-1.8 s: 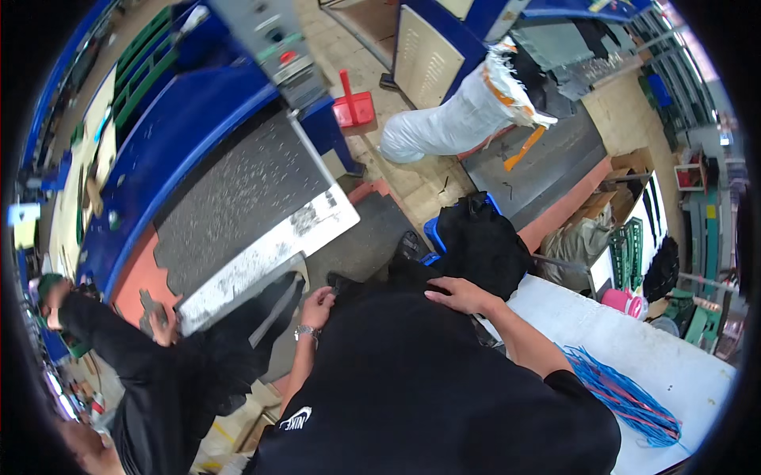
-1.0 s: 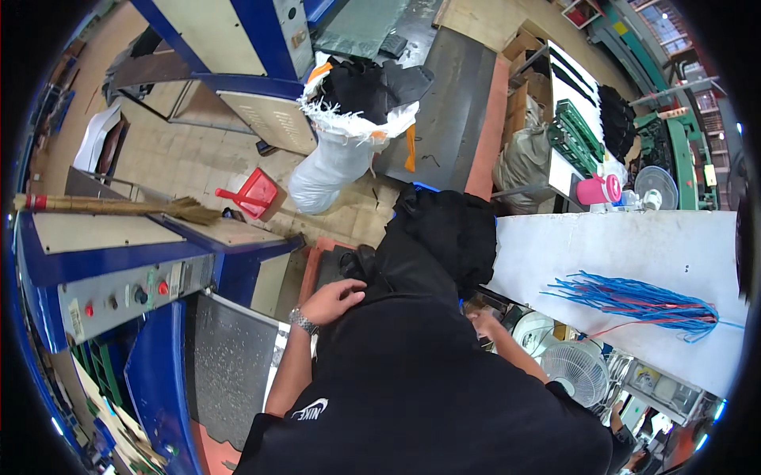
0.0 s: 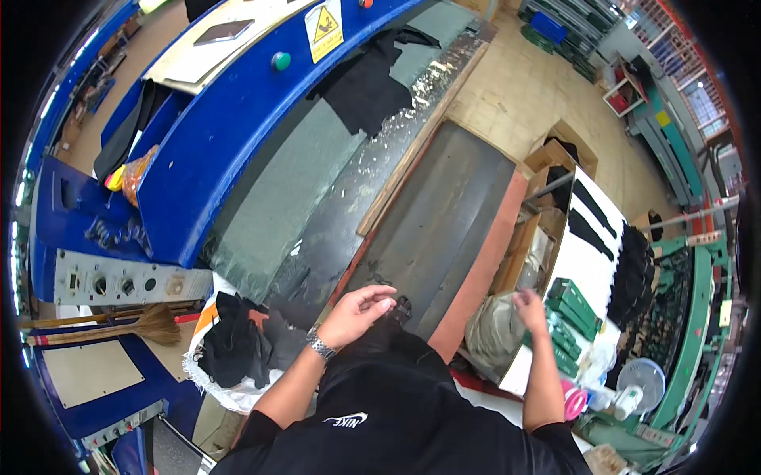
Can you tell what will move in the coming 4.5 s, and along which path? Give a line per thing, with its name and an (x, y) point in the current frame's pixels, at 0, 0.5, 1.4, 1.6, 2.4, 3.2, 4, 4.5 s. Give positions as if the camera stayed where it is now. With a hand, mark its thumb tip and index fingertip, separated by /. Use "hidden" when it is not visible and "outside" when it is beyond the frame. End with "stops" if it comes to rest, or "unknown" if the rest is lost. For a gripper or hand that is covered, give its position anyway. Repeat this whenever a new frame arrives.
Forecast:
small black leather scrap: (363, 85) (363, 85) (364, 75) (391, 68) (525, 173) (560, 180) (496, 180) (435, 158)
left hand: (388, 301)/(392, 291) (364, 149)/(352, 145) (381, 110)/(376, 119) (412, 97)/(413, 105) (510, 175)/(510, 204) (554, 186)/(545, 192) (485, 196)/(481, 211) (435, 166)/(421, 190)
right hand: (514, 297)/(520, 291) (477, 192)/(479, 185) (396, 54)/(381, 47) (397, 71)/(381, 67) (525, 143)/(508, 174) (558, 172)/(548, 203) (509, 166)/(464, 193) (443, 160)/(410, 173)

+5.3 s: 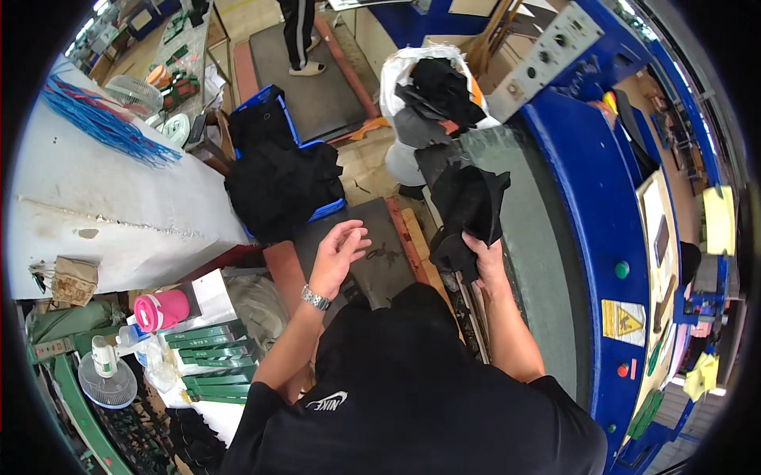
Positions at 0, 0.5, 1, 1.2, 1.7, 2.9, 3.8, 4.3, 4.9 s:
small black leather scrap: (466, 214) (361, 176) (246, 153) hidden hidden hidden hidden hidden hidden
left hand: (358, 233)/(362, 225) (382, 184)/(358, 164) (258, 159)/(249, 159) (250, 227)/(242, 229) (292, 277)/(294, 286) (298, 270)/(300, 276) (275, 248)/(277, 254) (293, 261)/(296, 266) (323, 309)/(324, 312)
right hand: (460, 237)/(469, 213) (368, 222)/(377, 165) (396, 197)/(389, 182) (386, 198)/(382, 185) (392, 197)/(390, 186) (387, 208)/(386, 193) (384, 210)/(381, 194) (385, 208)/(383, 190) (400, 218)/(387, 203)

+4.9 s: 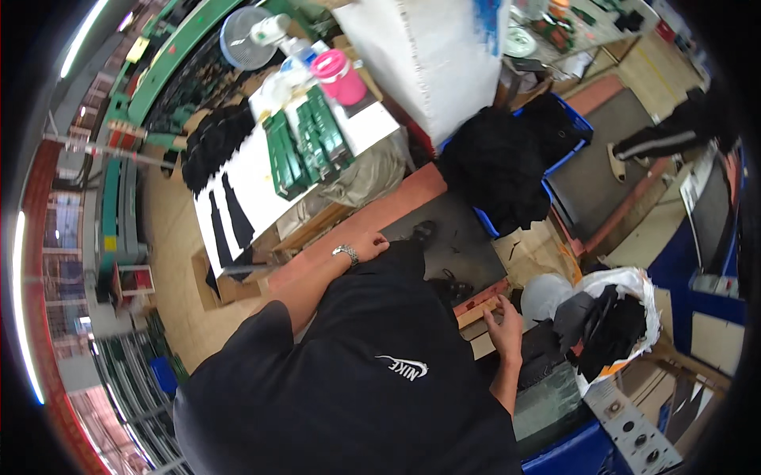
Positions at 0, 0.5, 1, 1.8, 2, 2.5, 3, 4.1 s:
sliding press tray with green cutting mat: (549, 410) (549, 410) (549, 410) (549, 410) (397, 460) (400, 458) (384, 472) (277, 462)
left hand: (387, 244)/(385, 244) (351, 256)/(352, 258) (295, 267)/(300, 270) (340, 225)/(345, 225) (389, 248)/(393, 248) (372, 276)/(377, 274) (374, 297)/(380, 292) (281, 399)/(284, 394)
right hand: (486, 312)/(501, 296) (488, 322)/(500, 311) (437, 314)/(449, 303) (346, 393)/(351, 400) (337, 410)/(340, 422) (350, 421)/(351, 428) (371, 438)/(378, 451) (281, 268)/(285, 265)

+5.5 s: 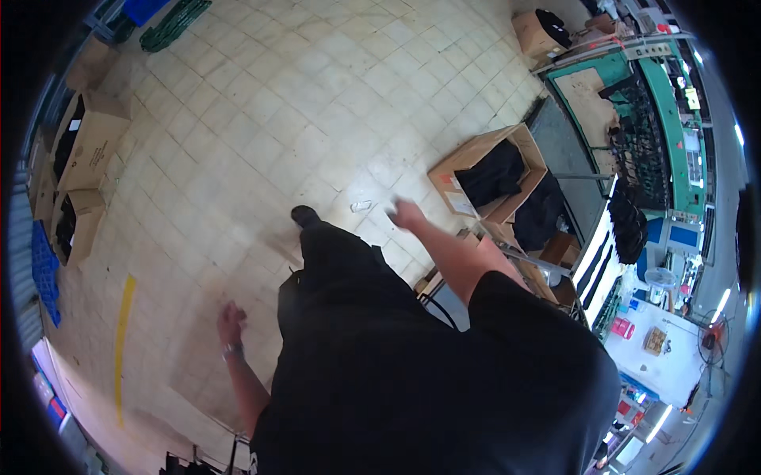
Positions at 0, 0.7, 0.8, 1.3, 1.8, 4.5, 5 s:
large black leather hide: (490, 172) (490, 172) (490, 172) (506, 173) (568, 174) (571, 456) (606, 447)
left hand: (232, 304)/(234, 303) (188, 239)/(189, 240) (182, 213)/(182, 215) (413, 175)/(402, 171) (499, 127)/(484, 135) (647, 417)/(645, 417) (621, 436)/(615, 436)
right hand: (386, 214)/(395, 205) (453, 254)/(455, 260) (461, 239)/(461, 246) (466, 172)/(465, 180) (517, 157)/(518, 159) unknown

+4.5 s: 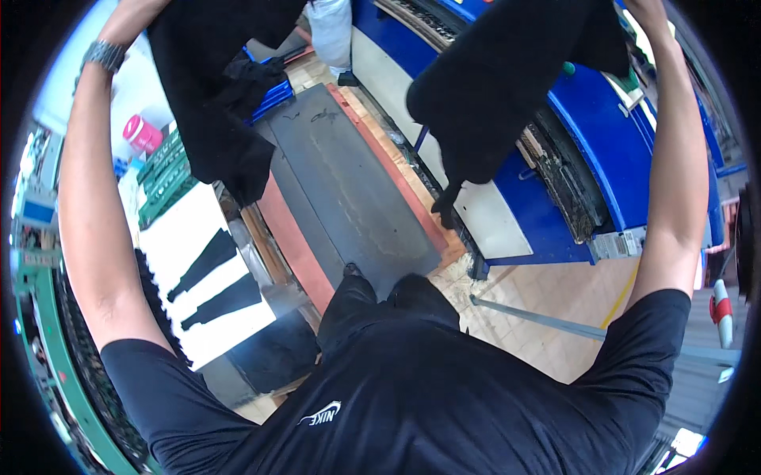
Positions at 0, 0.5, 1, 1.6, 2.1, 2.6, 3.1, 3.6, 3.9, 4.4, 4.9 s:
large black leather hide: (487, 77) outside outside outside outside outside outside outside outside (440, 3) outside
sliding press tray with green cutting mat: (547, 148) (547, 148) (547, 148) (454, 57) (442, 53) (444, 69) (457, 73) (433, 62) stops
left hand: outside outside outside outside outside outside outside outside outside (353, 1)/outside outside

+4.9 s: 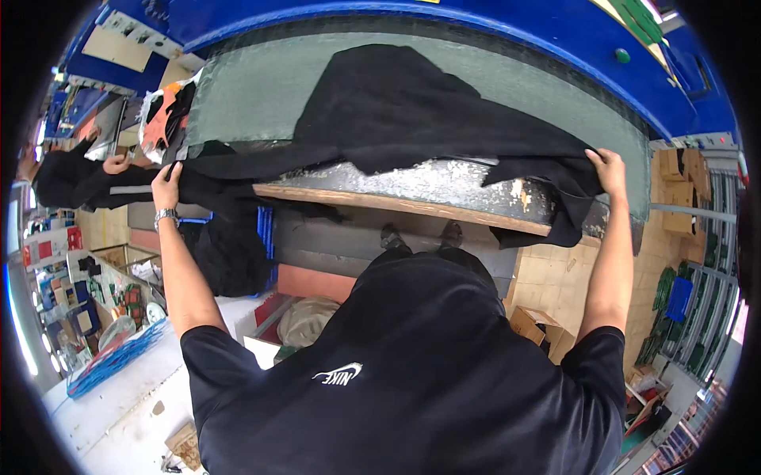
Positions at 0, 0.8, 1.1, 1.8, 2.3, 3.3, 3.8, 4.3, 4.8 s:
large black leather hide: (392, 113) (429, 131) (433, 140) (458, 204) (489, 146) (494, 125) (499, 124) (470, 132) (481, 132)
left hand: (178, 166)/(171, 167) (231, 259)/(230, 247) (248, 275)/(246, 268) (109, 239)/(109, 227) (205, 34)/(202, 26) (430, 171)/(421, 183) (417, 171)/(402, 175) (448, 181)/(436, 186) (448, 204)/(438, 210)
right hand: (586, 151)/(595, 157) (599, 202)/(606, 210) (595, 205)/(604, 215) (673, 257)/(672, 259) (663, 128)/(669, 137) (604, 115)/(611, 121) (604, 158)/(624, 142) (642, 175)/(643, 175) (641, 157)/(647, 152)

